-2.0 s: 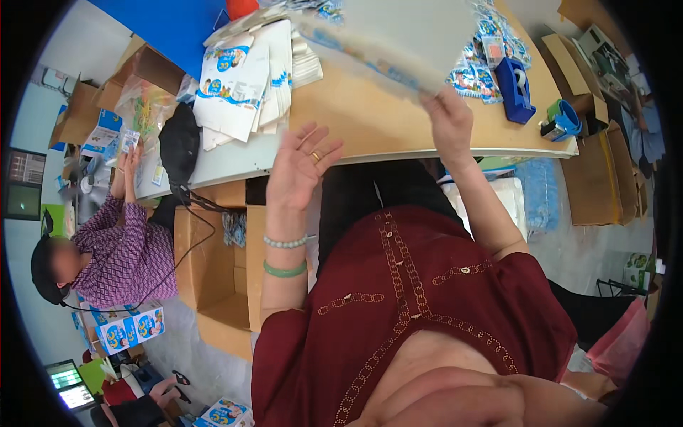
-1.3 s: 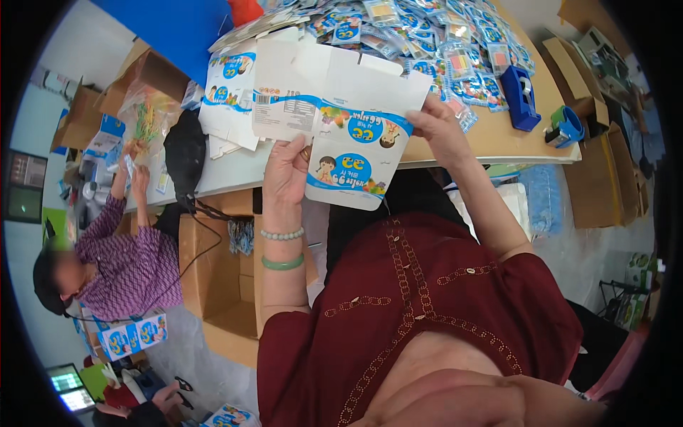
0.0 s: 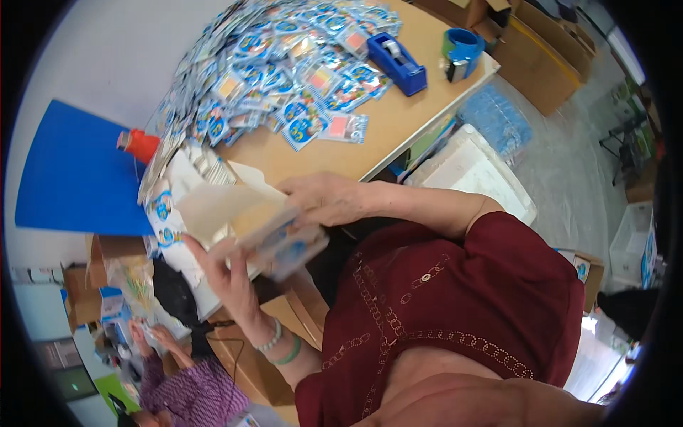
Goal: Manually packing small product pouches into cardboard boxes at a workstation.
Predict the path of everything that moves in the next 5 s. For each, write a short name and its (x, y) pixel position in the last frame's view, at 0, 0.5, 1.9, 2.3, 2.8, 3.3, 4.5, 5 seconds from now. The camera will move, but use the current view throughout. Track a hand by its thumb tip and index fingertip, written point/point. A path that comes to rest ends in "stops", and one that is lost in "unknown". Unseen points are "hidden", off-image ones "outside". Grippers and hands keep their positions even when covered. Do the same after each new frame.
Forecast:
white and blue printed carton: (254, 222) (261, 208) (265, 206) (271, 202) (270, 203) (279, 208) (261, 224) (226, 217)
left hand: (239, 249)/(232, 240) (273, 248)/(266, 242) (253, 240)/(240, 223) (260, 238)/(258, 222) (224, 223)/(213, 213) (236, 210)/(236, 197) (314, 249)/(311, 237) (278, 230)/(276, 214)
right hand: (296, 228)/(284, 215) (308, 198)/(295, 197) (316, 209)/(304, 200) (289, 155)/(279, 140) (286, 184)/(270, 162) (281, 186)/(264, 178) (297, 188)/(281, 167) (295, 199)/(281, 186)

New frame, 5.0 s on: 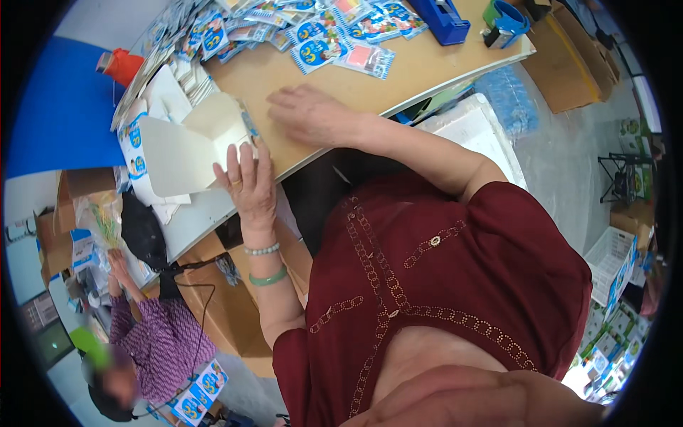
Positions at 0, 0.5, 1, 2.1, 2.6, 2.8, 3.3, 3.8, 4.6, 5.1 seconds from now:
stack of blue and white pouches: hidden (364, 51) (370, 14) (298, 102) (294, 110) (297, 115) (304, 110) (306, 105) (294, 115) (296, 114)
blue and white pouch: hidden hidden (305, 68) (305, 68) (305, 68) (305, 68) (305, 68) (305, 68) (325, 28) (329, 28)
left hand: (263, 162)/(264, 143) (316, 166)/(317, 153) (310, 122)/(310, 122) (294, 99)/(290, 89) (280, 104)/(285, 92) (283, 106)/(288, 96) (286, 100)/(291, 92) (294, 92)/(301, 85) (282, 102)/(285, 99) (287, 100)/(285, 96)
right hand: (288, 128)/(275, 111) (364, 53)/(377, 48) (373, 27)/(379, 15) (316, 64)/(320, 52) (325, 70)/(315, 65) (350, 46)/(335, 41) (380, 38)/(371, 27) (306, 101)/(307, 85) (329, 40)/(332, 32) (337, 27)/(347, 18)

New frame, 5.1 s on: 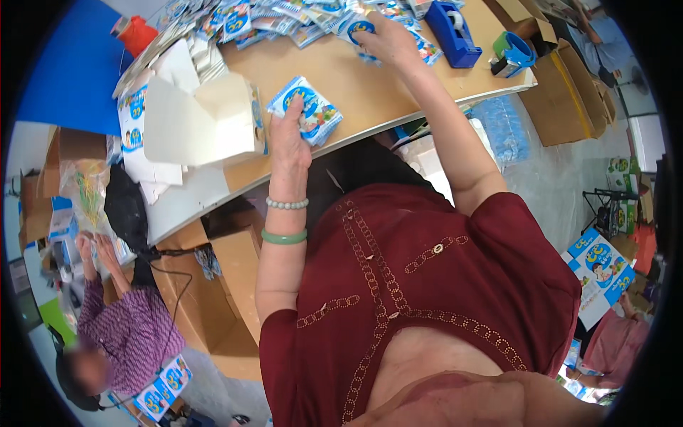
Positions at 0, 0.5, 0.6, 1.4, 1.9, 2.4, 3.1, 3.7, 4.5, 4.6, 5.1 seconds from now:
stack of blue and white pouches: (306, 110) (316, 102) (300, 99) (304, 107) (308, 111) (303, 112) (312, 96) (299, 104) (294, 119) (293, 119) (296, 112)
blue and white pouch: (361, 31) (321, 90) hidden hidden hidden hidden hidden hidden hidden hidden hidden
left hand: (300, 94)/(299, 90) (303, 84)/(310, 82) (308, 91)/(311, 88) (299, 95)/(298, 88) (300, 97)/(301, 90) (295, 98)/(295, 92) (304, 83)/(300, 76) (289, 89)/(290, 83) (289, 103)/(286, 99) (287, 105)/(284, 101) (289, 96)/(287, 92)
right hand: (360, 33)/(371, 27) (324, 93)/(328, 88) (317, 96)/(318, 92) (388, 36)/(408, 33) (374, 67)/(375, 59) (370, 66)/(372, 59) (327, 78)/(326, 76) (362, 26)/(374, 10) (326, 68)/(325, 57) (332, 63)/(333, 52) (344, 47)/(350, 35)

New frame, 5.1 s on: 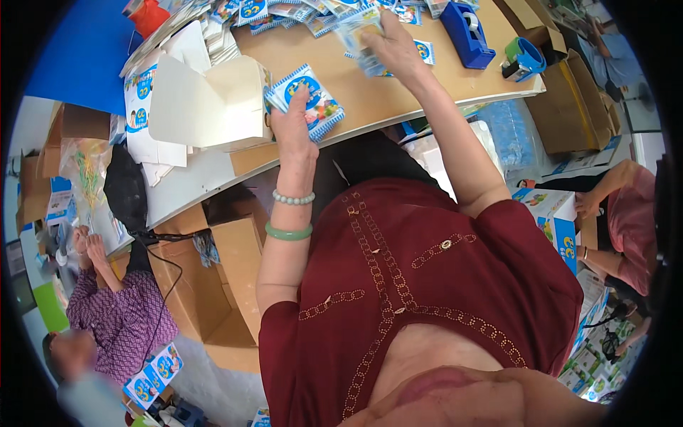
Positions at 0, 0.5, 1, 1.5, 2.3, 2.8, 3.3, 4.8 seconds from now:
stack of blue and white pouches: (306, 101) (302, 96) (309, 100) (312, 100) (312, 103) (306, 103) (308, 117) (314, 106)
blue and white pouch: (420, 51) (420, 51) (425, 46) (408, 64) outside (395, 79) (373, 61) (403, 48)
left hand: (301, 85)/(298, 82) (313, 80)/(304, 70) (309, 85)/(303, 78) (313, 86)/(305, 78) (305, 91)/(306, 80) (286, 96)/(292, 81) (267, 118)/(298, 90) (283, 104)/(297, 86)
right hand: (357, 40)/(364, 29) (323, 85)/(318, 64) (427, 53)/(428, 47) (414, 66)/(410, 52) (378, 3)/outside (417, 92)/(391, 67) (374, 66)/(386, 54) (400, 65)/(396, 47)

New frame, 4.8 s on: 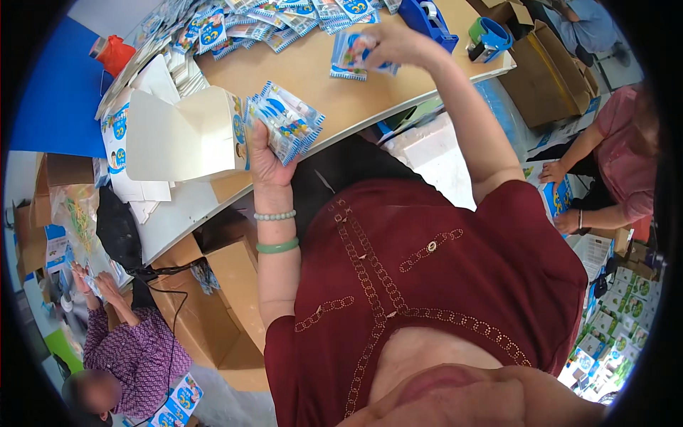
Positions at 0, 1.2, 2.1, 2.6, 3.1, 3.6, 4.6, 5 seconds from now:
white and blue printed carton: (192, 136) (192, 136) (192, 136) (217, 157) (187, 141) (188, 145) (189, 145) (195, 146)
stack of blue and white pouches: (285, 122) (288, 117) (252, 104) (184, 150) (221, 154) (218, 157) (225, 160) (216, 165)
left hand: (254, 124)/(266, 105) (290, 102)/(286, 97) (270, 98)/(253, 86) (187, 132)/(177, 129) (230, 143)/(210, 150) (203, 153)/(190, 156) (217, 162)/(205, 149) (318, 144)/(308, 137)
right hand: (364, 67)/(358, 50) (379, 66)/(369, 35) (270, 119)/(255, 75) (240, 122)/(225, 103) (239, 153)/(236, 123) (238, 152)/(238, 118) (298, 19)/outside (351, 63)/(327, 43)

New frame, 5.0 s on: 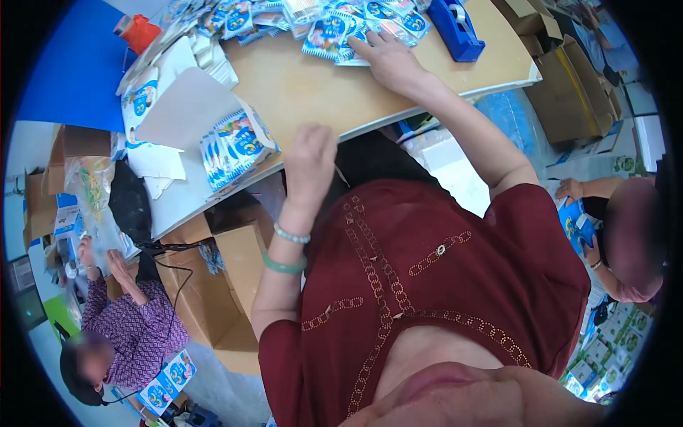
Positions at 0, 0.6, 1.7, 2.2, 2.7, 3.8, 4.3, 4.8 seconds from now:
small stack of blue and white pouches: hidden (328, 78) (330, 104) (309, 110) (317, 108) (303, 112) (309, 106) (309, 107)
left hand: (337, 138)/(328, 130) (329, 84)/(309, 76) (326, 95)/(328, 87) (306, 98)/(304, 93) (310, 97)/(311, 90) (299, 103)/(301, 92) (300, 96)/(302, 84) (306, 93)/(306, 86)
right hand: (377, 60)/(354, 38) (385, 90)/(384, 70) (395, 86)/(389, 71) (347, 48)/(352, 38) (412, 90)/(414, 73) (359, 32)/(359, 15) (370, 61)/(368, 54) (362, 51)/(361, 47)

